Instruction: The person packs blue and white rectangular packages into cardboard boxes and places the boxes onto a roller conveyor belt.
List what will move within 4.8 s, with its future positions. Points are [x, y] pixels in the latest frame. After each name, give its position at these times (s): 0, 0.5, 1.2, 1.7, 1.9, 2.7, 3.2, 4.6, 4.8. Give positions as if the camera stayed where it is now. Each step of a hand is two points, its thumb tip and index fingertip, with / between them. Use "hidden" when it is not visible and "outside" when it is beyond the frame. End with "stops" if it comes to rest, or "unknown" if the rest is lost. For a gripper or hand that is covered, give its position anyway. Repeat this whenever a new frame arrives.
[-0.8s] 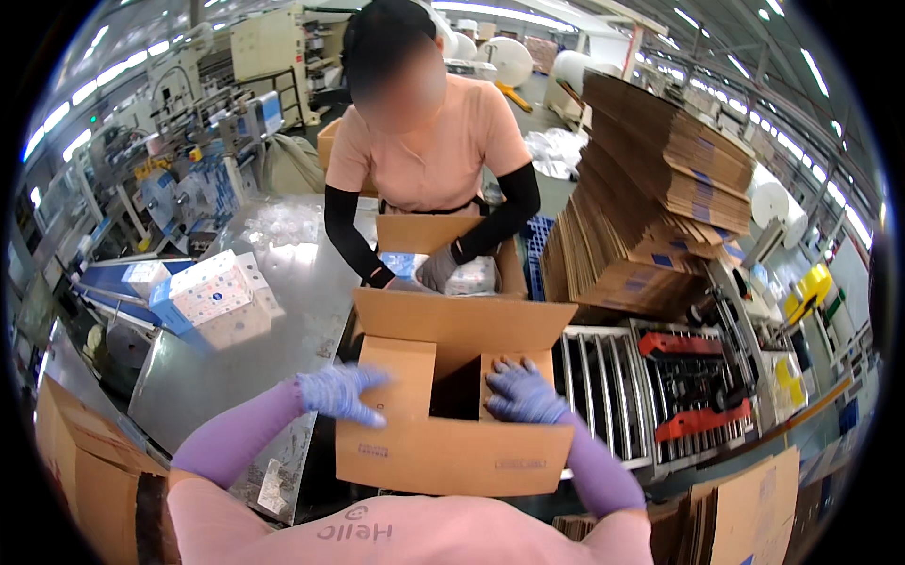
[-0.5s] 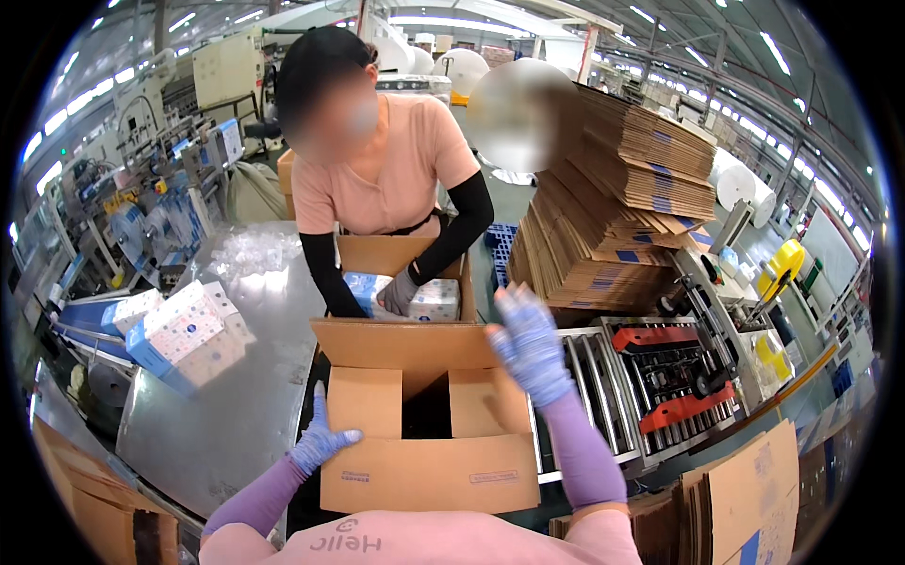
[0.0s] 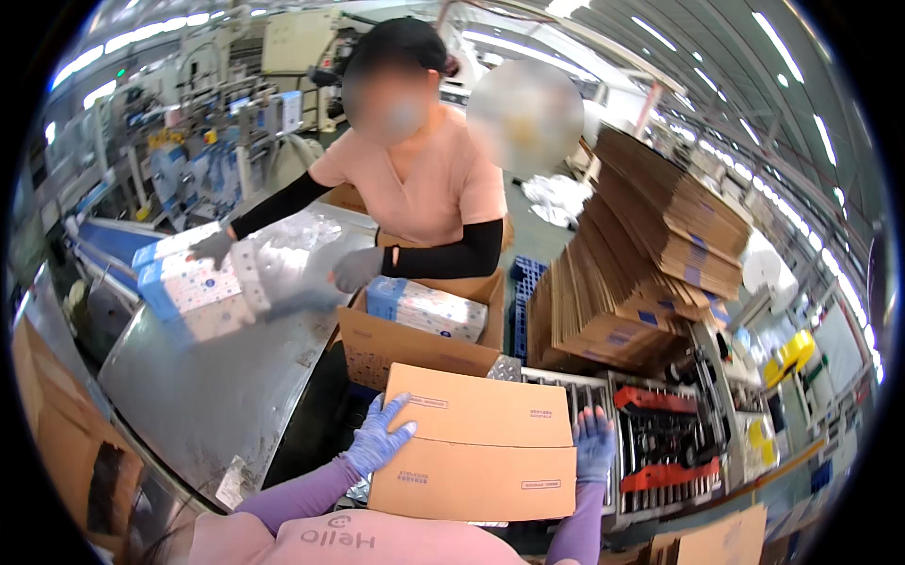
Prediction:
brown cardboard box: [475, 445] [399, 424] [414, 435] [353, 434] [355, 439] [373, 412] [381, 396] stops
left hand: [417, 427]/[409, 395] [313, 386]/[315, 365] [319, 444]/[316, 444] [296, 475]/[288, 474] [294, 478]/[287, 477] [292, 372]/[279, 361] [298, 411]/[291, 391] [293, 361]/[299, 345] [293, 360]/[298, 346]
right hand: [608, 424]/[591, 420] [499, 471]/[485, 473] [433, 427]/[426, 419] [288, 395]/[292, 401] [293, 388]/[298, 395] [413, 430]/[420, 397] [405, 344]/[412, 317] [398, 340]/[408, 321] [398, 341]/[406, 323]

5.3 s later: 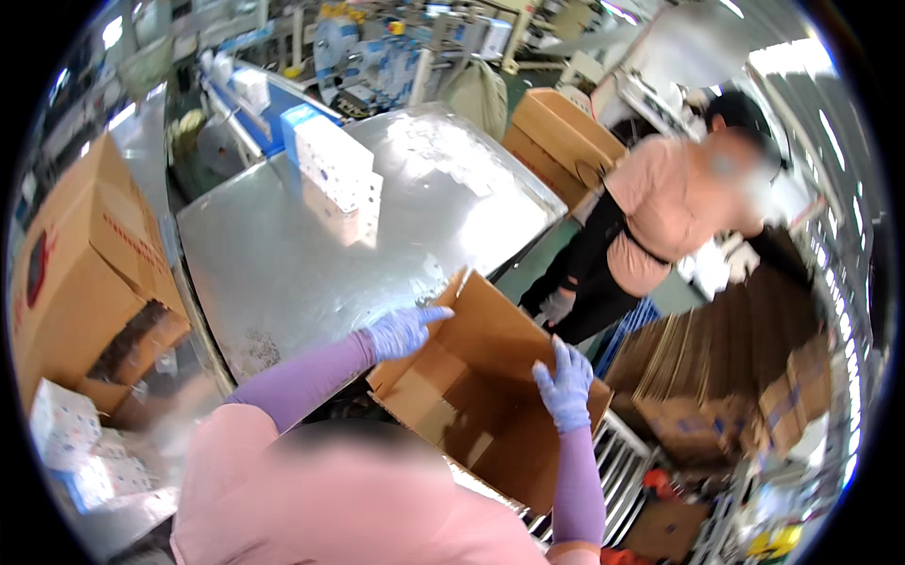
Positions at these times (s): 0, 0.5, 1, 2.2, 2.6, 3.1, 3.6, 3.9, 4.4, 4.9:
brown cardboard box: [488, 388] [468, 356] [474, 361] [473, 375] [473, 375] [473, 375] [473, 375] [473, 375] [446, 360] [442, 355]
blue and white tissue package: [328, 155] [328, 155] [411, 208] [462, 238] [494, 206] [550, 272] [417, 423] [435, 414] hidden hidden
blue and white tissue package: [250, 88] [250, 88] [250, 88] [362, 187] [410, 218] [444, 392] hidden hidden hidden hidden
blue and white tissue package: hidden hidden hidden [285, 112] [285, 112] [285, 112] [285, 112] [320, 141] [326, 196] [289, 270]
left hand: [422, 330]/[448, 315] [460, 347]/[484, 327] [451, 340]/[474, 322] [368, 193]/[361, 164] [364, 176]/[386, 182] [446, 431]/[493, 436] [476, 366]/[499, 354] [357, 154]/[358, 140] [401, 201]/[409, 164] [407, 277]/[420, 241]
right hand: [539, 365]/[559, 339] [400, 184]/[414, 166] [532, 231]/[537, 218] [488, 276]/[506, 224] [498, 251]/[530, 216] [630, 347]/[653, 294] [439, 410]/[460, 382] [440, 421]/[466, 391] [462, 340]/[458, 344] [372, 157]/[387, 136]

